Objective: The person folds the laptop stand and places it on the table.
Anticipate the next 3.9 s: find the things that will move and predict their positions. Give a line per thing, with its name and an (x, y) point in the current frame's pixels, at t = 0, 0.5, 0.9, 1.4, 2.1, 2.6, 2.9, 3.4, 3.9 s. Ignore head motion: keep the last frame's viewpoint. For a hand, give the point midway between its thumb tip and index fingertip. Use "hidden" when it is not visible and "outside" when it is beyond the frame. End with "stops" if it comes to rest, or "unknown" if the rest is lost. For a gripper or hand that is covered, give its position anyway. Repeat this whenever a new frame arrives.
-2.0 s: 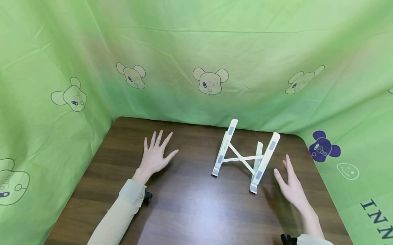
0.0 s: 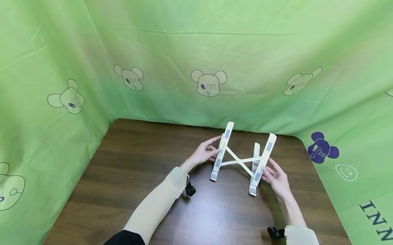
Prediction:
white folding laptop stand: (239, 161) (237, 162) (235, 163) (231, 162) (226, 162) (222, 161) (220, 161) (216, 161) (216, 160)
left hand: (231, 143) (230, 148) (227, 149) (223, 151) unknown
right hand: (275, 162) (272, 165) (270, 165) (264, 161) (262, 162) (257, 161) (254, 160) (252, 160) (250, 159)

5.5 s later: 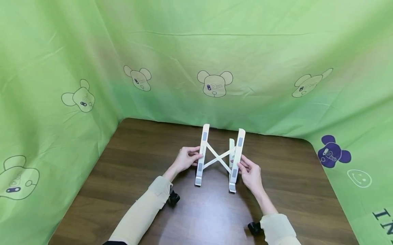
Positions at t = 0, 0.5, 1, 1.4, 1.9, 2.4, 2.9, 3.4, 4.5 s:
white folding laptop stand: (219, 158) (218, 157) (217, 156) (216, 155) (216, 155) (215, 154) (215, 154) (214, 154) (211, 152)
right hand: (250, 159) (249, 159) (246, 159) (244, 158) (245, 158) (242, 158) (241, 158) (239, 157) (232, 157)

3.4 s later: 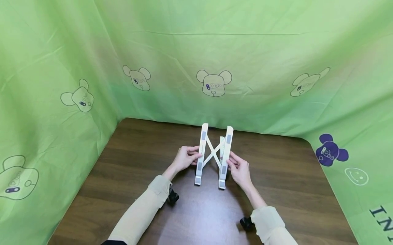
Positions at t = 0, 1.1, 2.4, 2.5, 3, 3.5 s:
right hand: (239, 156) (231, 156) (223, 155) (223, 154) stops

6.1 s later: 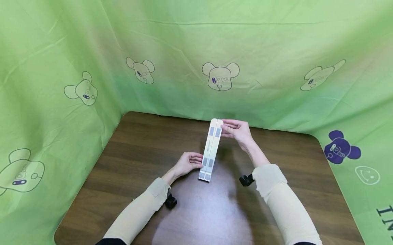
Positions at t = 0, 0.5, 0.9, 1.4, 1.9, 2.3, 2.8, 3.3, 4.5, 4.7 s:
left hand: (213, 162) (214, 160) (212, 160) (210, 157) (208, 155) (208, 154) (207, 152) (207, 152) (196, 150) (195, 154)
right hand: (232, 124) (235, 124) (236, 125) (237, 125) (237, 126) (238, 126) (237, 127) (238, 128) (244, 123) (243, 121)

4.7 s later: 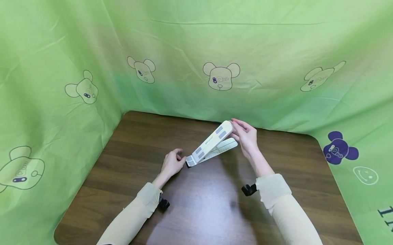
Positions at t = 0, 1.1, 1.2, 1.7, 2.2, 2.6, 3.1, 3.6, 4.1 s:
left hand: (195, 154) (198, 159) (197, 158) (195, 152) (195, 148) (197, 145) (197, 142) stops
right hand: (243, 121) (240, 124) (240, 125) (241, 126) (242, 129) (244, 130) (243, 132) (243, 135) (246, 135)

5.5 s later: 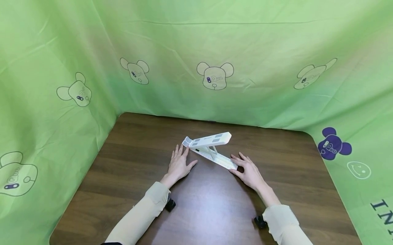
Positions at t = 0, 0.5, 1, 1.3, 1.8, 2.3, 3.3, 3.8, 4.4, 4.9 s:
left hand: (203, 153) (203, 150) (206, 148) (207, 148) (208, 146) (209, 145) (215, 159) stops
right hand: (240, 165) (238, 167) (235, 170) (234, 171) (231, 172) (228, 175) (227, 170) (224, 172) (222, 174) (220, 174)

